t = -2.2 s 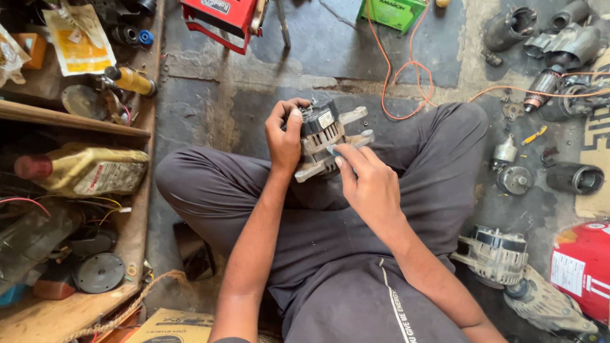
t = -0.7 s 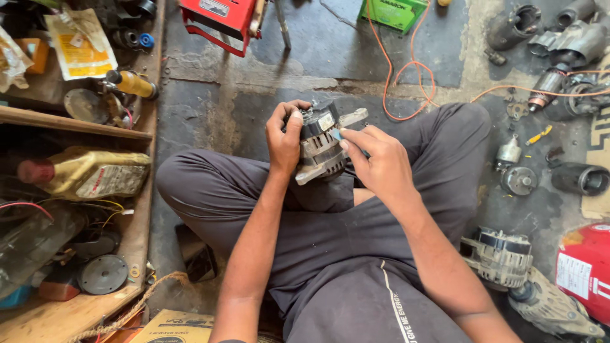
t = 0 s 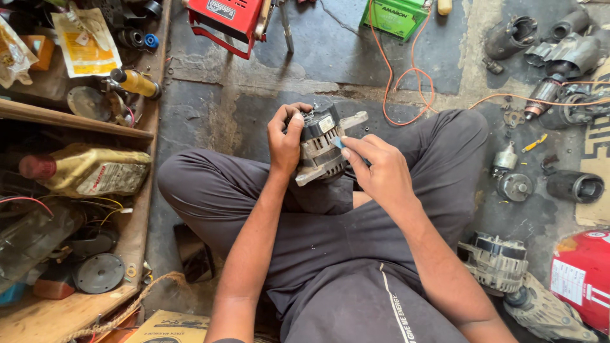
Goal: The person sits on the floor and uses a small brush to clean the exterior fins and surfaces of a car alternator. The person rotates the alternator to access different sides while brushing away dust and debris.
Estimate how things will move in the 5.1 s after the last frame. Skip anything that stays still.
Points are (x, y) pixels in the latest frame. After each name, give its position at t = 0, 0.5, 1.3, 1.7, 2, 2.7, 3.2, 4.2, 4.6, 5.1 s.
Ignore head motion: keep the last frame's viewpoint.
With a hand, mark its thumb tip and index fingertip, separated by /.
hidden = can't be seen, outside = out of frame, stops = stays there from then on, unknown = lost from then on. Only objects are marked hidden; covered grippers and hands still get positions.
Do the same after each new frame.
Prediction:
silver car alternator: (321, 144) (324, 145) (321, 142) (321, 143) (318, 141) (309, 149) (314, 153) (320, 152) stops
small blue brush: (341, 146) (348, 152) (344, 145) (342, 144) (345, 148) (339, 149) (349, 148) (323, 163) (319, 154) (324, 159)
left hand: (299, 116)/(304, 118) (301, 114)/(305, 119) (300, 114)/(303, 117) (300, 115)/(304, 118) (317, 129)/(308, 95) (299, 140)/(280, 114) (301, 152)/(284, 121) (292, 124)/(302, 115) stops
right hand: (346, 152)/(346, 139) (348, 153)/(347, 142) (347, 149)/(348, 138) (347, 150)/(347, 139) (345, 153)/(346, 141) (337, 152)/(340, 135) (334, 149)/(338, 130) (324, 170)/(323, 156) stops

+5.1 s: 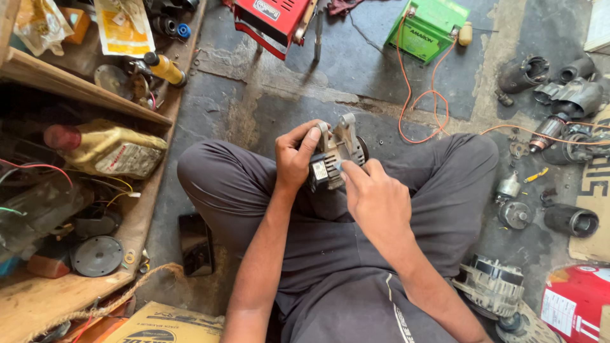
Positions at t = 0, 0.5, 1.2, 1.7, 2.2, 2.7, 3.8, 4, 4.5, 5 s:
small blue brush: (339, 167) (340, 157) (347, 162) (347, 158) (342, 156) (347, 155) (339, 151) stops
right hand: (340, 174)/(340, 163) (345, 167)/(345, 155) (346, 169)/(347, 157) (348, 168)/(349, 157) (348, 168)/(349, 158) (347, 162)/(347, 153) (342, 161)/(343, 154) stops

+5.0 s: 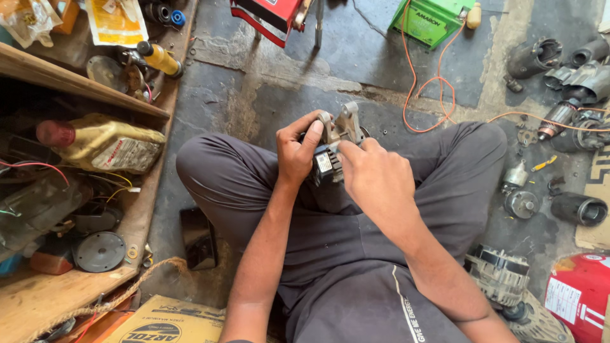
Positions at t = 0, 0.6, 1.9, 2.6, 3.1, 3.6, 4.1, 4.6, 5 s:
small blue brush: (338, 148) (336, 148) (341, 146) (349, 159) (347, 155) (347, 163) (341, 156) (344, 156) (343, 162)
right hand: (339, 155)/(341, 146) (341, 158)/(342, 149) (344, 154)/(345, 146) (353, 165)/(353, 156) (350, 168)/(350, 154) (349, 173)/(349, 158) (344, 169)/(344, 152) (345, 165)/(345, 151) (347, 173)/(346, 159)

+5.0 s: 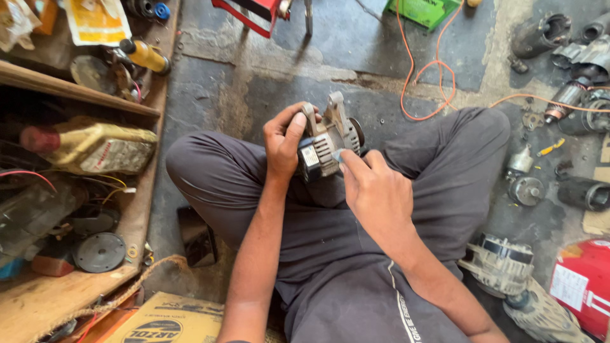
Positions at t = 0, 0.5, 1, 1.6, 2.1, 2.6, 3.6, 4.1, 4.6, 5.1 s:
small blue brush: (339, 156) (340, 157) (376, 165) (355, 164) (353, 151) (354, 153) (350, 149) (348, 147) (354, 150) (368, 146)
left hand: (301, 116)/(312, 107) (297, 114)/(311, 105) (303, 118)/(313, 109) (325, 105)/(310, 114) (334, 107)/(310, 116) (335, 108)/(312, 119) (335, 108)/(310, 118) (333, 109)/(310, 121) (334, 107)/(311, 116) (339, 113)/(316, 123)
right hand: (343, 167)/(342, 153) (344, 167)/(344, 151) (374, 169)/(378, 152) (356, 172)/(358, 157) (353, 161)/(356, 145) (357, 167)/(358, 151) (353, 158)/(352, 144) (353, 160)/(354, 148) (356, 158)/(356, 143) (368, 153)/(366, 140)

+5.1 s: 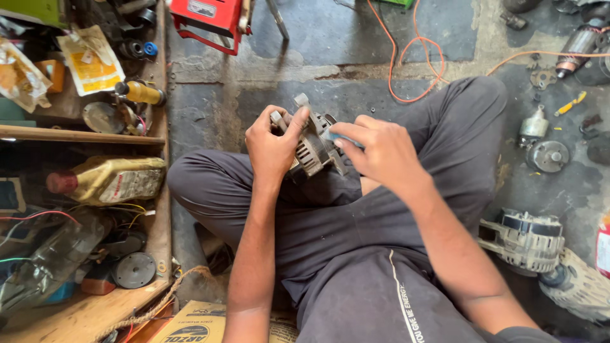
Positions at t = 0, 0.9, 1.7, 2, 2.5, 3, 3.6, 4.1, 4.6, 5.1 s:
small blue brush: (337, 137) (341, 150) (329, 153) (329, 152) (328, 151) (321, 161) (320, 159) (319, 159) (320, 156) (325, 158)
left hand: (307, 109)/(289, 122) (325, 95)/(318, 100) (325, 97)/(313, 105) (324, 96)/(315, 105) (326, 93)/(315, 104) (326, 91)/(315, 103) (326, 89)/(317, 102) stops
right hand: (338, 144)/(335, 131) (346, 158)/(344, 141) (337, 161)/(334, 148) (336, 163)/(334, 150) (336, 162)/(335, 148) (323, 172)/(321, 156) (322, 168)/(321, 153) (322, 167)/(320, 154) (326, 162)/(323, 154) (329, 160)/(324, 153)

